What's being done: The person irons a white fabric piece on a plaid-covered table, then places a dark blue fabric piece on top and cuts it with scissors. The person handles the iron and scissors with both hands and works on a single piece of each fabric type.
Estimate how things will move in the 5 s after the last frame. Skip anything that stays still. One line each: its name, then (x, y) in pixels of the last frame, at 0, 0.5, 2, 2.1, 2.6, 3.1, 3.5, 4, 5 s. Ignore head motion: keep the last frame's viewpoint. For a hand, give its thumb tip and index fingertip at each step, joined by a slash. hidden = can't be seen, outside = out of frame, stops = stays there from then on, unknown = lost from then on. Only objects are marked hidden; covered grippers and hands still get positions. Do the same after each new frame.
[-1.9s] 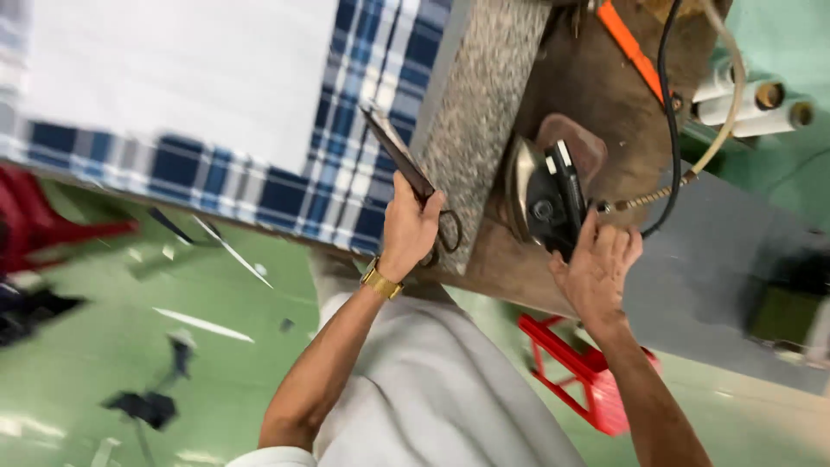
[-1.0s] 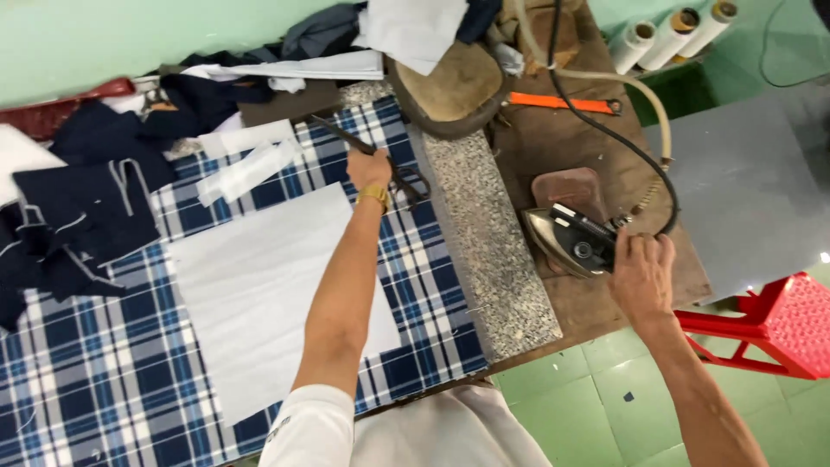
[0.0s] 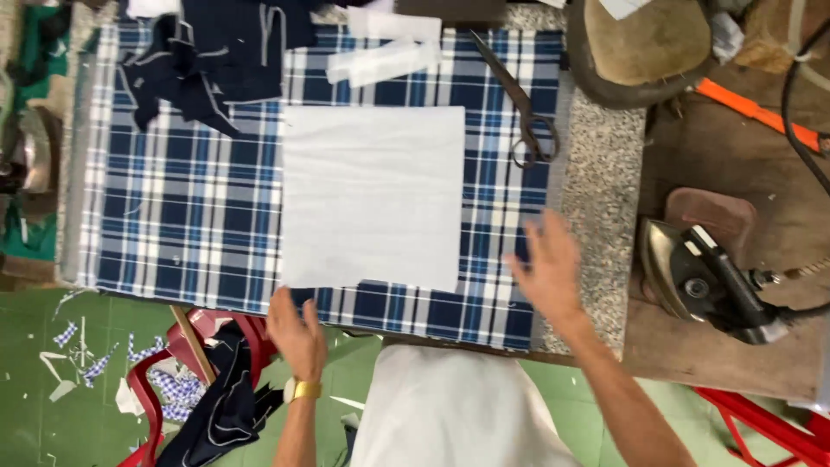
steam iron with black handle: (700, 279) (700, 279) (610, 302) (536, 289) (285, 225) (430, 137) (366, 162) (308, 230) (423, 225)
left hand: (309, 301)/(287, 286) (342, 228)/(326, 198) (213, 243)/(196, 231) (216, 222)/(198, 209) (216, 201)/(202, 186) (212, 198)/(199, 184) (212, 199)/(200, 185) (260, 191)/(241, 166) (369, 212)/(366, 176)
right hand: (506, 256)/(529, 221) (397, 242)/(405, 207) (584, 277)/(626, 262) (503, 274)/(540, 265) (226, 225)/(261, 221) (404, 101)/(433, 113) (336, 133)/(365, 142) (262, 223)/(294, 218) (400, 187)/(426, 209)

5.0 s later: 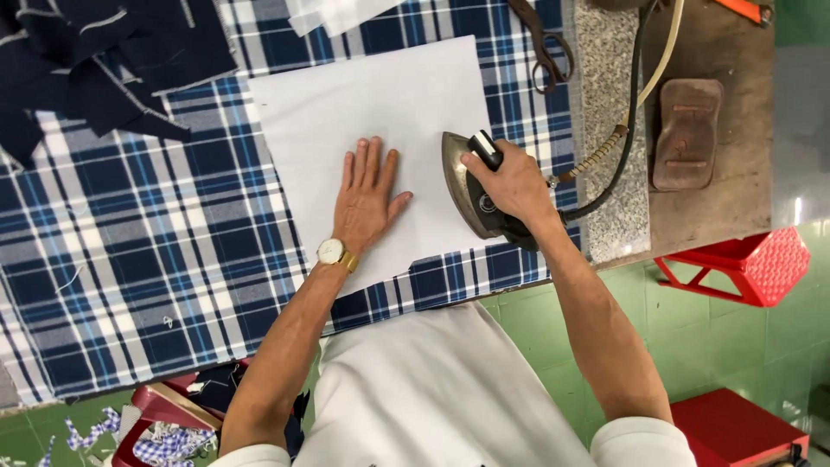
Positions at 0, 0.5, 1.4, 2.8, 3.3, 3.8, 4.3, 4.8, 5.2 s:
steam iron with black handle: (488, 188) (336, 206) (300, 225) (313, 221) (310, 222) (394, 203) (435, 106) (258, 136) (320, 259)
left hand: (408, 191)/(388, 151) (187, 220)/(151, 205) (347, 262)/(331, 286) (361, 278)/(360, 295) (369, 273)/(364, 293) (425, 271)/(416, 294) (206, 275)/(179, 269) (198, 275)/(175, 271) (204, 273)/(184, 266)
right hand: (459, 155)/(484, 170) (281, 202)/(310, 195) (226, 229)/(262, 213) (247, 244)/(260, 203) (246, 247)/(261, 213) (343, 204)/(360, 189) (388, 79)/(418, 74) (184, 130)/(227, 122) (262, 296)/(270, 271)

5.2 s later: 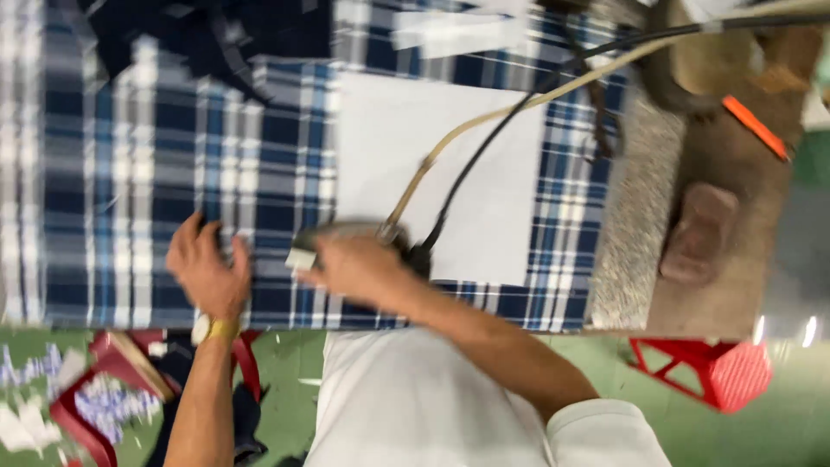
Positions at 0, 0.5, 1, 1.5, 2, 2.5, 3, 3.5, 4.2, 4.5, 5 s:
steam iron with black handle: (357, 253) (483, 221) (626, 271) (701, 238) (723, 239) stops
navy fabric piece with chalk X: (266, 26) (266, 26) (266, 26) (266, 26) (266, 26) (266, 26) (266, 26) (266, 26) outside outside (520, 134)
navy fabric piece with white stitched edges: hidden hidden hidden (234, 9) (234, 9) (234, 9) (234, 9) (234, 9) outside outside (291, 15)
left hand: (236, 235)/(220, 224) (287, 231)/(264, 229) (277, 237)/(246, 237) (288, 303)/(265, 299) (326, 253)/(310, 245) (315, 220)/(304, 210) (274, 200)/(262, 187) (327, 58)/(311, 38) outside unknown
right hand: (299, 272)/(308, 251) (483, 213)/(495, 216) (677, 242)/(671, 251) (760, 201)/(746, 241) (735, 238)/(752, 233) (632, 290)/(641, 280) (560, 265)/(563, 255) (534, 284)/(529, 275) (567, 317)/(563, 308) (565, 296)/(562, 288) (537, 252)/(529, 244)

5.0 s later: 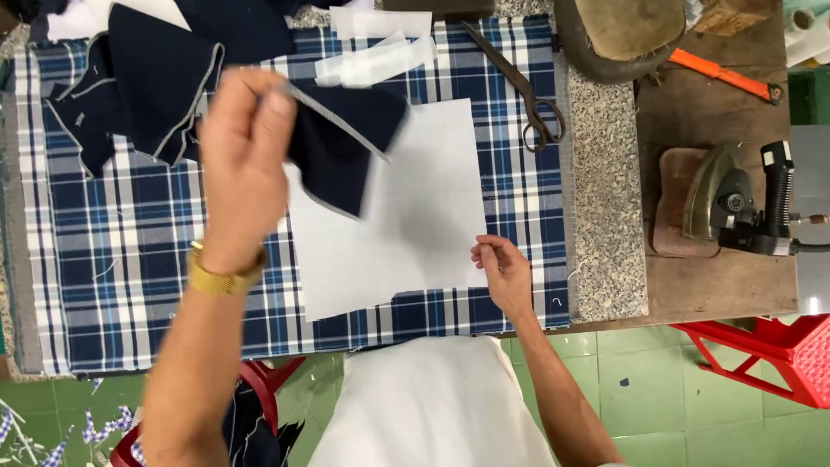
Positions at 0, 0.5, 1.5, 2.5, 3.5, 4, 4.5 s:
navy fabric piece with chalk X: (335, 136) (382, 249) (391, 234) stops
left hand: (275, 89)/(291, 89) (291, 240)/(298, 241) (321, 257)/(313, 258) (322, 284)/(320, 294) (354, 259)/(330, 231) (354, 262)/(325, 233) (354, 266)/(323, 235)
right hand: (487, 248)/(479, 241) (494, 248)/(488, 244) (469, 220)/(484, 201) (481, 242)/(489, 219) (482, 257)/(493, 232) stops

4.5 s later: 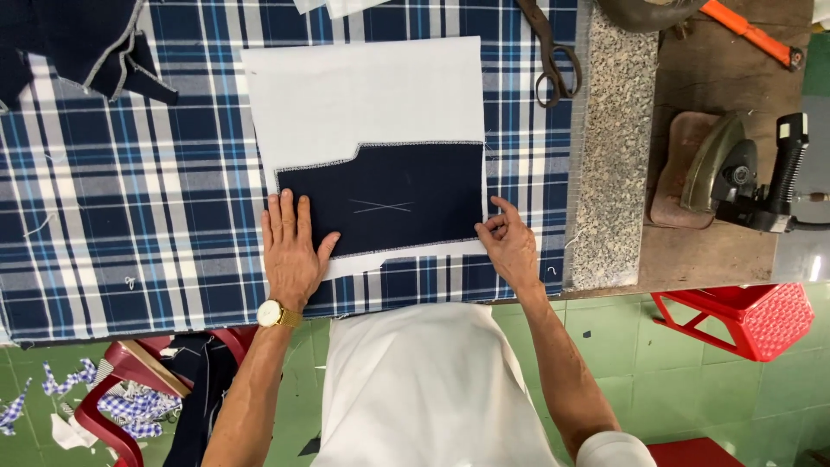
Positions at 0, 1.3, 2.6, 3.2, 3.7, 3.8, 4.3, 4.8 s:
large dark tailor's scissors: (545, 36) (545, 36) (614, 168) (592, 247) (576, 240) (575, 240) (571, 241) (567, 241)
left hand: (340, 233)/(305, 197) (311, 248)/(279, 225) (445, 296)/(445, 287) (493, 263)/(498, 263) (495, 250)/(500, 254) (490, 249)/(497, 252) stops
right hand: (479, 228)/(491, 201) (550, 138)/(564, 110) (629, 211)/(601, 188) (626, 266)/(604, 247) (603, 255)/(584, 235) (601, 256)/(582, 235) (590, 259)/(571, 236) (587, 258)/(567, 237)

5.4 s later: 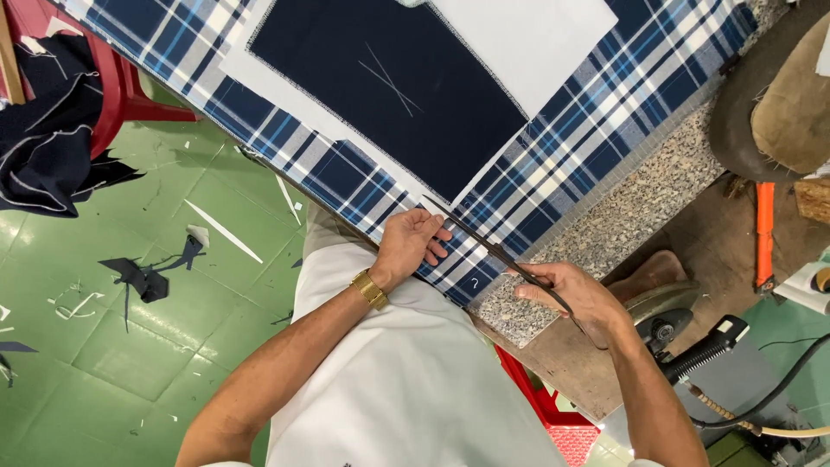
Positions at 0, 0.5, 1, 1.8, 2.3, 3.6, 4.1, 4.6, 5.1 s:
large dark tailor's scissors: (511, 263) (488, 242) (464, 228) (433, 201) (420, 187) (361, 143) (340, 133) (407, 176) (462, 227)
narrow white fabric strip: hidden (416, 203) (419, 203) (399, 189) (382, 176) (342, 143) (328, 132) (270, 96) hidden
left hand: (442, 215)/(445, 225) (441, 218)/(445, 226) (438, 220)/(441, 228) (426, 228)/(432, 236) (425, 228)/(431, 238) (426, 231)/(429, 235) (424, 233)/(429, 236) (249, 268)/(253, 259) (222, 155)/(203, 130)
right hand: (516, 293)/(514, 272) (496, 273)/(497, 253) (473, 255)/(472, 241) (444, 230)/(443, 231) (427, 215)/(430, 213) (370, 166)/(382, 176) (340, 151)/(361, 164) (416, 224)/(416, 195) (455, 276)/(465, 243)

